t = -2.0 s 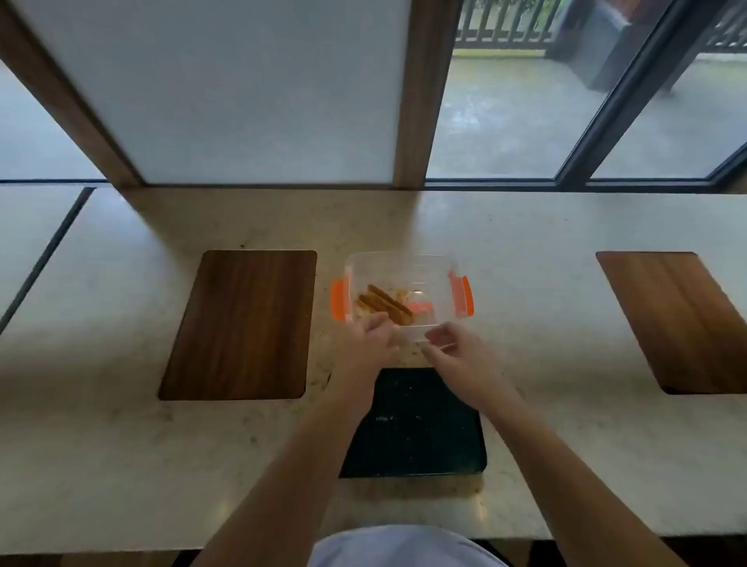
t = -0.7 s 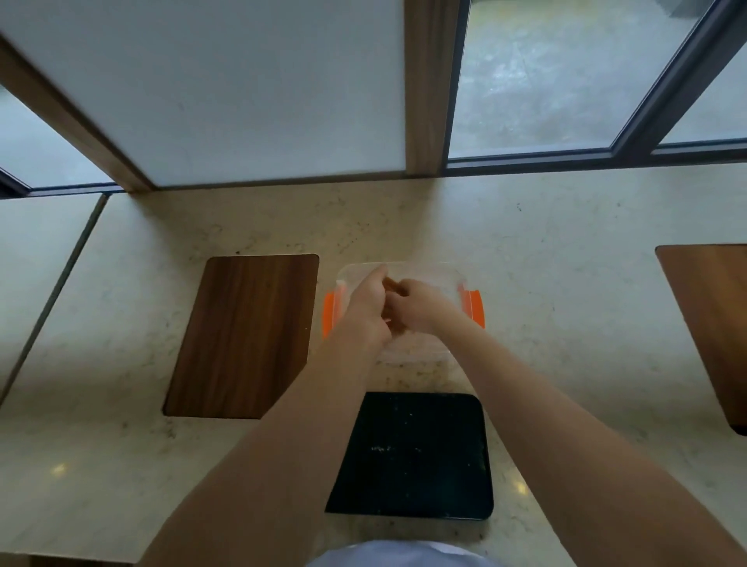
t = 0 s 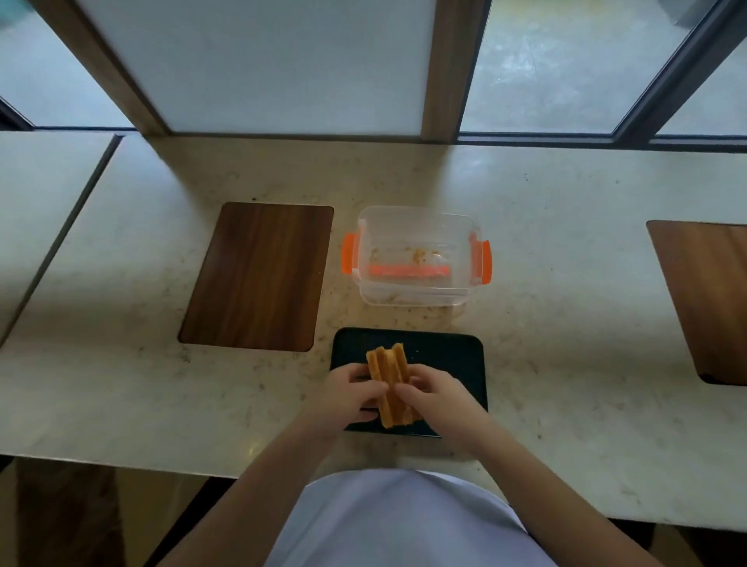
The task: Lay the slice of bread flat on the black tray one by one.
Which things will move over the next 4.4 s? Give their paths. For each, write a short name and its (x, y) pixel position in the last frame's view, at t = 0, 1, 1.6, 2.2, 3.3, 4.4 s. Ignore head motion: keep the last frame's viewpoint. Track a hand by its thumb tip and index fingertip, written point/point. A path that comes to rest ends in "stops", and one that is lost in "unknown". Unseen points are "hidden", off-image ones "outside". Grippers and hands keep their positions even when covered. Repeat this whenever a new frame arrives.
pale bread slice: (402, 381) (418, 400) (446, 374) (451, 358) stops
pale bread slice: (392, 386) (385, 395) (377, 388) (380, 387) (422, 388) (442, 408)
pale bread slice: (384, 387) (375, 391) (354, 383) (354, 383) (383, 385) (377, 395)
brown crust bread slice: (376, 385) (364, 386) (342, 378) (344, 378) (359, 380) (353, 386)
left hand: (388, 380)/(388, 374) (393, 396)/(372, 380) (371, 393)/(350, 382) (372, 391)/(354, 380) (383, 380)/(370, 371) (372, 392)/(357, 380)
right hand: (390, 379)/(386, 372) (418, 399)/(426, 394) (450, 386)/(451, 388) (450, 380)/(449, 379) (427, 393)/(431, 389) (455, 431)/(456, 421)

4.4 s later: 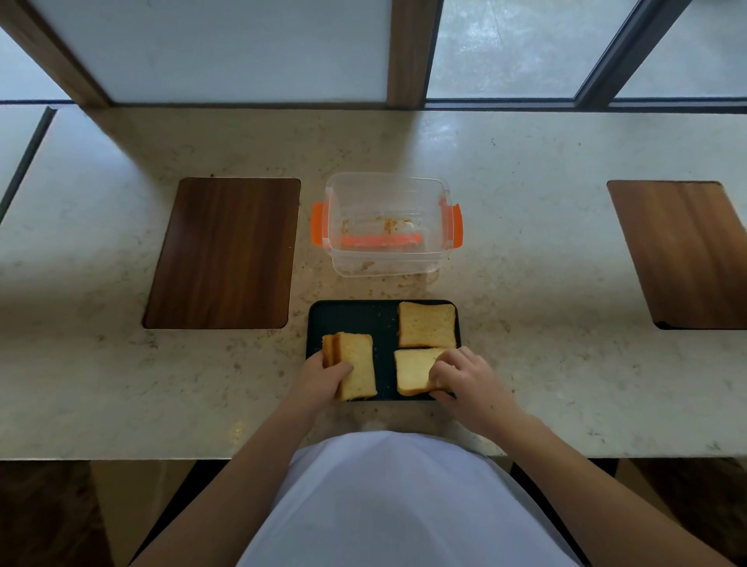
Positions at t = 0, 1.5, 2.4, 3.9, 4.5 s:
pale bread slice: (356, 365) (351, 351) (346, 325) (336, 324) (336, 324)
brown crust bread slice: (331, 357) (317, 346) (270, 367) (342, 363) (347, 376)
left hand: (350, 361)/(335, 351) (324, 342)/(334, 345) (265, 363)/(258, 364) (328, 342)/(326, 338) (312, 370)/(315, 365)
right hand: (434, 391)/(435, 382) (352, 339)/(362, 337) (356, 349)/(358, 351) (355, 352)/(358, 349) (365, 373)/(376, 367)

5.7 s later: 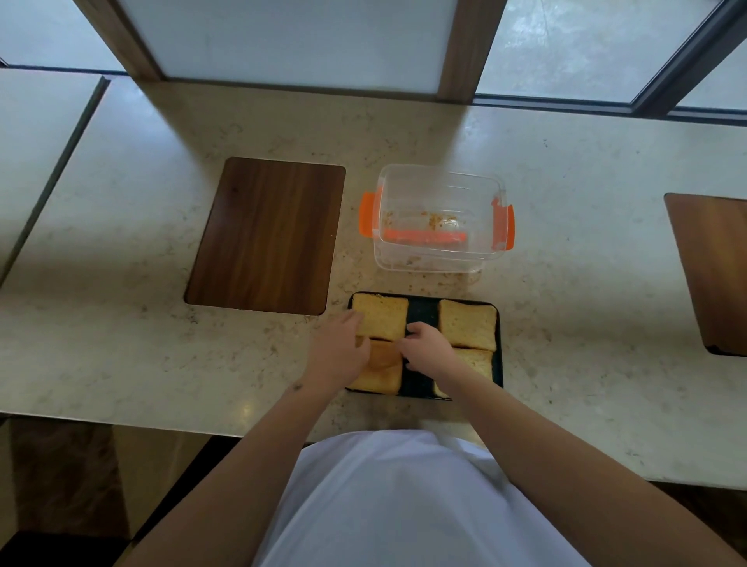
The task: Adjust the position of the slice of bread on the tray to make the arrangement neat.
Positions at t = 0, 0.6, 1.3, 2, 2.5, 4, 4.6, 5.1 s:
left hand: (364, 335)/(360, 310) (380, 365)/(385, 327) (385, 359)/(384, 325) (370, 334)/(366, 335) (374, 329)/(371, 326) (366, 355)/(362, 341) (376, 325)/(368, 313) (372, 325)/(365, 317)
right hand: (394, 342)/(407, 324) (392, 337)/(406, 320) (413, 360)/(418, 334) (395, 338)/(409, 322) (397, 338)/(408, 322) (415, 371)/(421, 369) (416, 338)/(419, 328) (403, 334)/(409, 327)

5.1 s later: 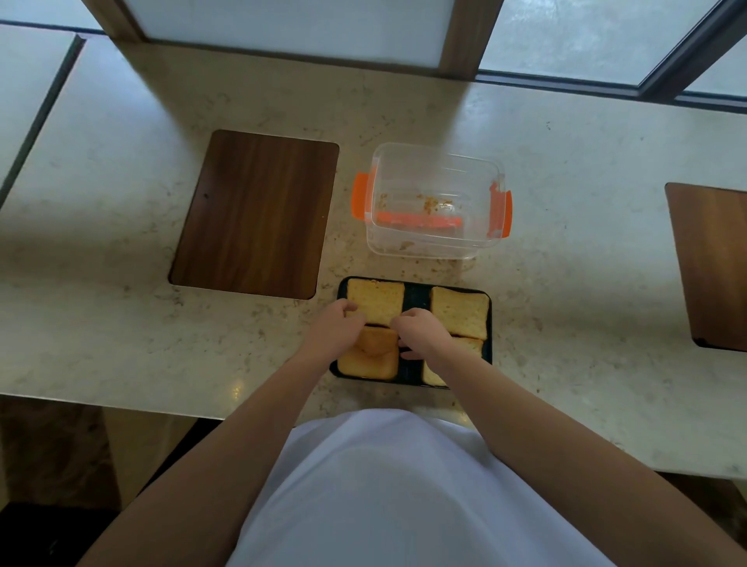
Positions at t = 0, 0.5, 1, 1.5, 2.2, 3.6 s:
left hand: (362, 311)/(355, 303) (366, 313)/(361, 296) (445, 317)/(429, 297) (451, 319)/(433, 300) (439, 319)/(420, 309) (441, 323)/(421, 300)
right hand: (394, 322)/(400, 314) (400, 321)/(409, 311) (467, 328)/(481, 312) (467, 328)/(486, 317) (466, 329)/(478, 318) (467, 328)/(480, 314)

